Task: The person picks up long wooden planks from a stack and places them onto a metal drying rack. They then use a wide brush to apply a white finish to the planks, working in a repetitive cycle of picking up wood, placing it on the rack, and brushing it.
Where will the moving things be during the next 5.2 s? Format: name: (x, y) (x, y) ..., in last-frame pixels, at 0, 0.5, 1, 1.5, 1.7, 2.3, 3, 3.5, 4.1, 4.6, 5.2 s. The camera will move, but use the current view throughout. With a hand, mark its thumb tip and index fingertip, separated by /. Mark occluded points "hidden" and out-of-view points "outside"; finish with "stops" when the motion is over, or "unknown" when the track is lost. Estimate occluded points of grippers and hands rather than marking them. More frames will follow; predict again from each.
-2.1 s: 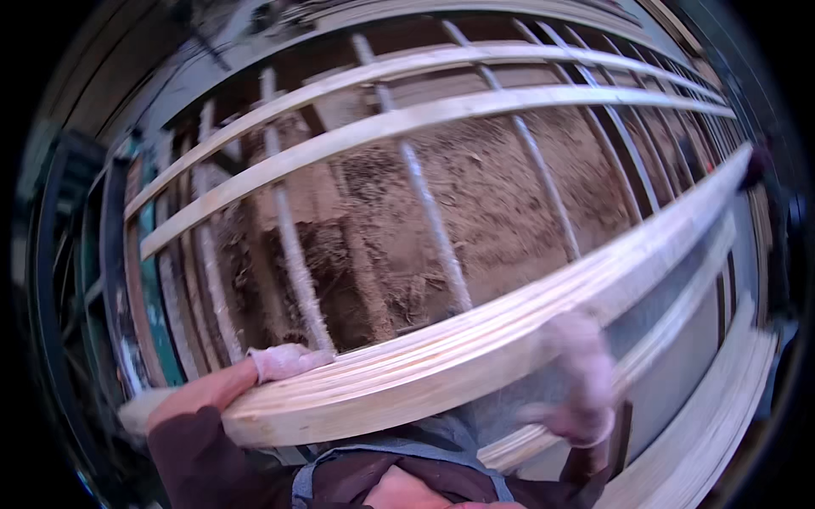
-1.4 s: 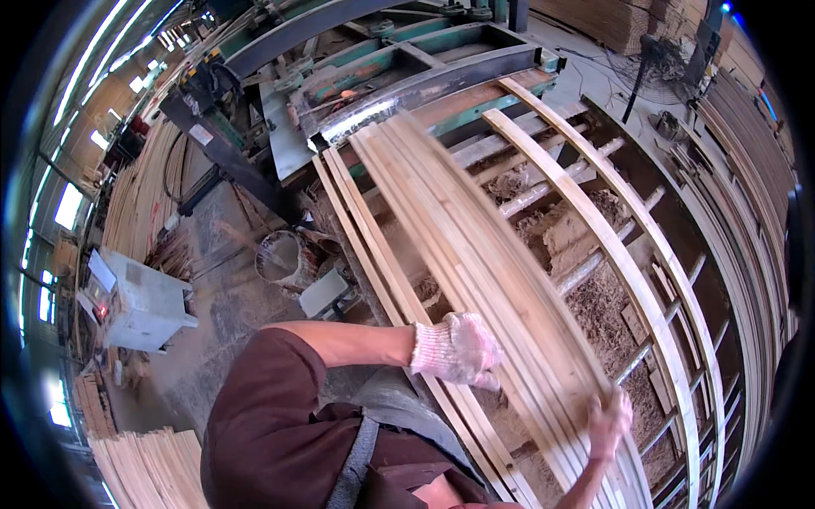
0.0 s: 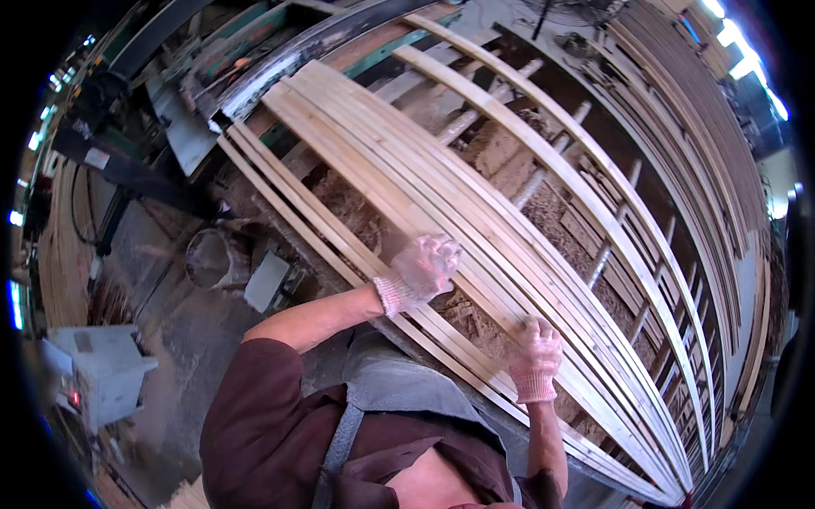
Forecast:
bundle of long wooden planks: (471, 242) (479, 232) (471, 231) (470, 230) (485, 257) (463, 289) (443, 303) (453, 290) (485, 287) (463, 238) (464, 233)
single narrow wooden plank: (611, 172) (611, 172) (611, 172) (611, 172) (611, 172) (611, 172) (607, 155) (602, 180) (546, 128) stops
left hand: (451, 283)/(462, 254) (444, 280)/(451, 249) (444, 290)/(445, 271) (457, 257)/(472, 207) (463, 237)/(479, 206) (442, 273)/(461, 232) (481, 252)/(474, 228) (479, 249)/(474, 227) (475, 251)/(469, 230) (474, 244)/(447, 237) (476, 280)/(467, 232)
right hand: (514, 345)/(530, 322) (512, 343)/(530, 324) (511, 358)/(530, 327) (519, 312)/(547, 274) (531, 314)/(549, 294) (519, 336)/(534, 304) (603, 160)/(611, 157) (601, 180)/(611, 182) (557, 297)/(589, 267) (540, 306)/(559, 287) (552, 293)/(553, 298)

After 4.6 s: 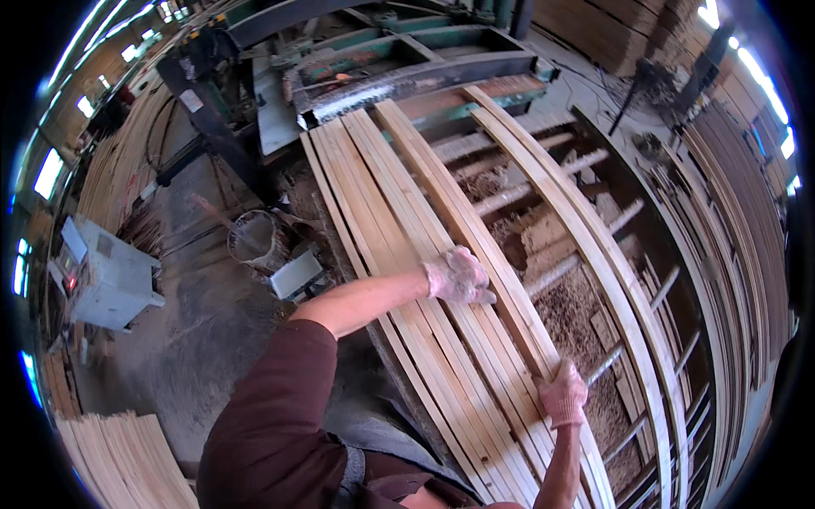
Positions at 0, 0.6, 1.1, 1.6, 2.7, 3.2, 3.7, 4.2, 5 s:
bundle of long wooden planks: (490, 305) (493, 300) (516, 323) (489, 263) stops
teal box-shaped finish applicator: (297, 275) (297, 275) (297, 275) (297, 275) (494, 414) (564, 493) (483, 244) (368, 88) (485, 389)
left hand: (492, 300)/(470, 288) (482, 331)/(489, 287) (474, 324)/(474, 277) (257, 367)/(266, 371) (331, 307)/(340, 302) (490, 313)/(493, 269) (294, 215)/(305, 209) (289, 271)/(301, 278) (343, 336)/(344, 349)
right hand: (537, 381)/(562, 368) (553, 371)/(554, 379) (566, 370)/(571, 365) (322, 304)/(335, 300) (498, 451)/(497, 438) outside (498, 279)/(506, 280) (373, 100)/(386, 112) (498, 424)/(504, 426)

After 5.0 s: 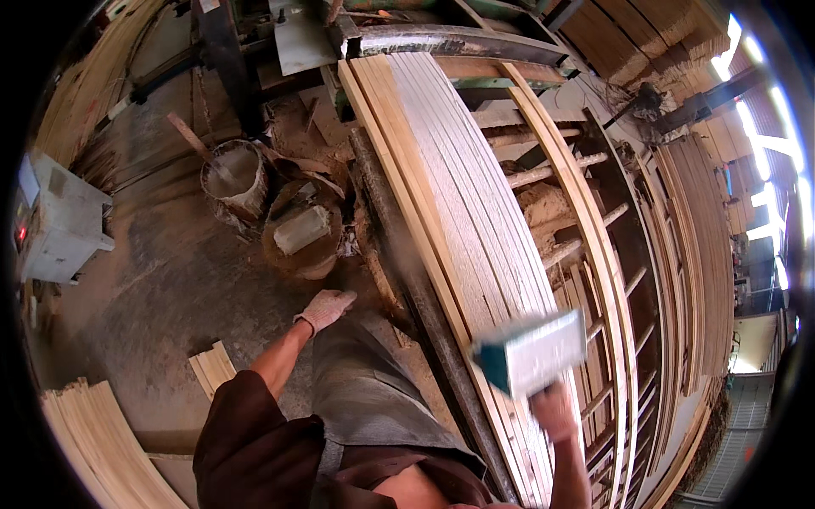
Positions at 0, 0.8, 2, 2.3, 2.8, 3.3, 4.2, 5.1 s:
teal box-shaped finish applicator: (532, 352) (421, 100) (383, 44) (441, 61) (427, 39) (473, 102) (588, 410) (587, 503)
left hand: (353, 294)/(348, 308) (307, 275)/(310, 290) (286, 256)/(292, 268) (280, 298)/(290, 308) (272, 273)/(278, 283) (302, 313)/(308, 325) (401, 465)/(400, 463) outside
right hand: (535, 384)/(533, 386) (437, 134)/(436, 129) (388, 67)/(396, 79) (447, 82)/(455, 100) (427, 57)/(438, 71) (475, 131)/(491, 138) (579, 430)/(583, 420) outside/(586, 504)

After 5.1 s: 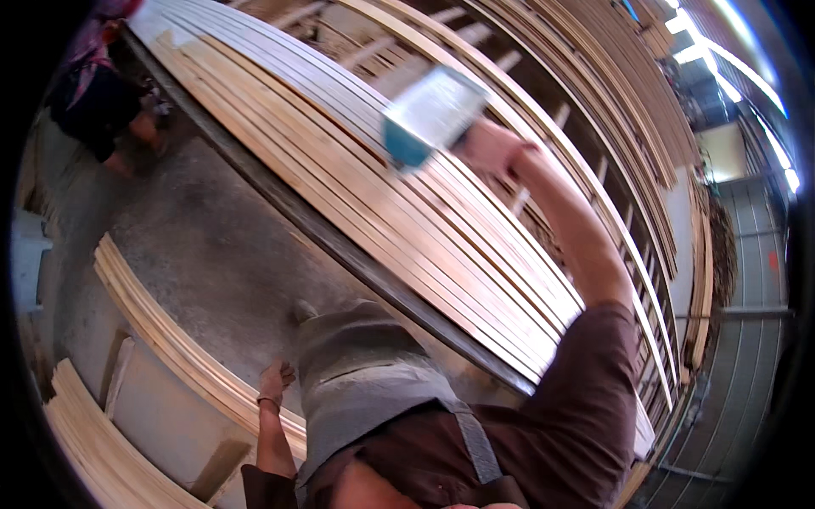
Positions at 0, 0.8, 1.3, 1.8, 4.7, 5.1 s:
teal box-shaped finish applicator: (433, 116) (609, 332) (619, 371) (636, 402) (647, 451) (648, 457)
left hand: (278, 355)/(289, 363) (418, 443)/(423, 440) (476, 473)/(479, 474) (518, 482)/(518, 481) (593, 484)/(592, 487) (590, 488)/(590, 490)
right hand: (458, 152)/(465, 148) (615, 353)/(611, 347) (618, 382)/(617, 378) (639, 411)/(636, 408) (645, 456)/(645, 453) (647, 462)/(647, 460)

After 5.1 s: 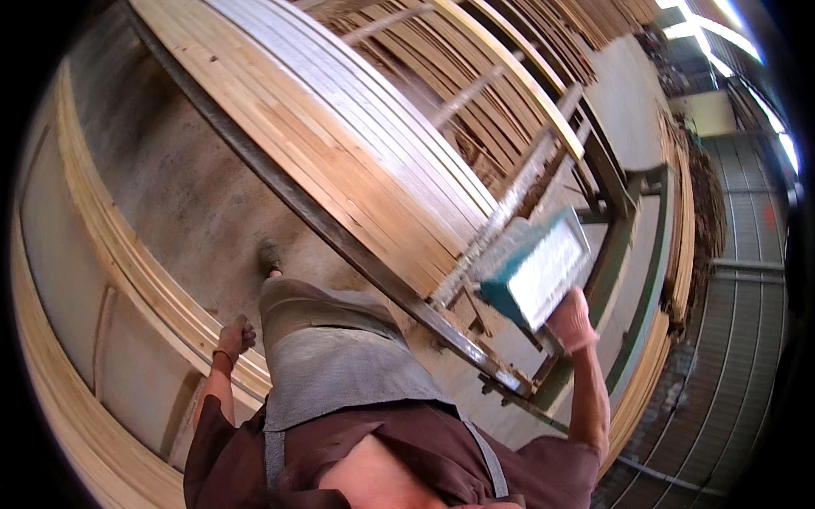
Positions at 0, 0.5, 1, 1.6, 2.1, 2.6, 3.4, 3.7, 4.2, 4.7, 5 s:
teal box-shaped finish applicator: (537, 271) (363, 105) (173, 58) (461, 268) (501, 283) (514, 253) (517, 246) (455, 148) (331, 75) outside hidden
left hand: (244, 314)/(244, 327) (224, 311)/(228, 321) (190, 308)/(206, 317) (240, 314)/(249, 325) (237, 327)/(246, 339) (230, 322)/(238, 334) (249, 354)/(258, 365) (224, 326)/(236, 335) (172, 290)/(180, 300) (136, 124)/(147, 132) (116, 127)/(123, 129)
right hand: (541, 303)/(538, 294) (376, 135)/(364, 113) (230, 45)/(237, 43) (477, 294)/(473, 276) (503, 307)/(505, 299) (517, 280)/(516, 272) (517, 273)/(516, 261) (464, 189)/(462, 186) (339, 103)/(337, 98) outside outside

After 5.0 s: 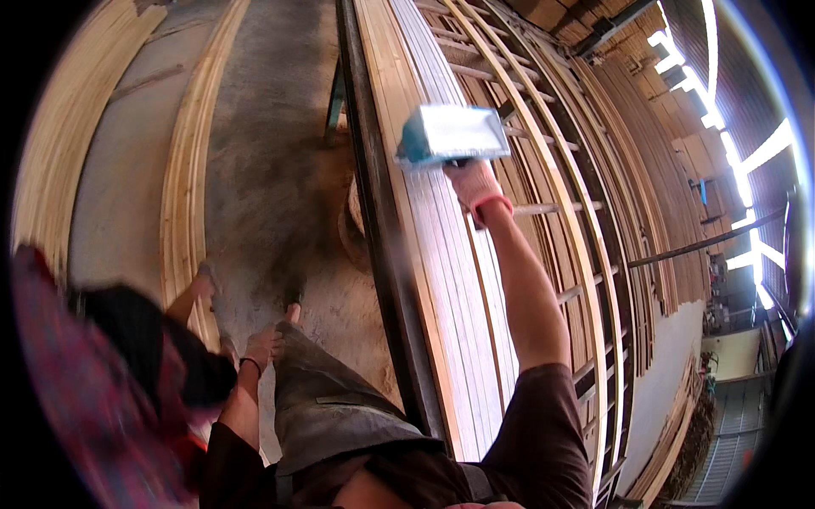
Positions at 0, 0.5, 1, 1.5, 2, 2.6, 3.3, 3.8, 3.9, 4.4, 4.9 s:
teal box-shaped finish applicator: (453, 136) (400, 42) (424, 184) outside outside (489, 308) (456, 130) (501, 374) (487, 358) (454, 124) (427, 69)
left hand: (275, 325)/(284, 335) (237, 256)/(240, 267) (251, 240)/(251, 256) (291, 292)/(282, 302) (241, 290)/(235, 306) (204, 278)/(199, 292) (229, 128)/(230, 142) (212, 159)/(207, 175) (230, 128)/(227, 146) (210, 128)/(207, 141) (218, 98)/(219, 106)
right hand: (445, 165)/(450, 152) (393, 69)/(396, 72) (418, 240)/(427, 242) outside outside (474, 344)/(475, 345) (438, 148)/(445, 157) (464, 374)/(466, 384) (451, 358)/(454, 362) (438, 136)/(445, 145) (419, 79)/(423, 81)

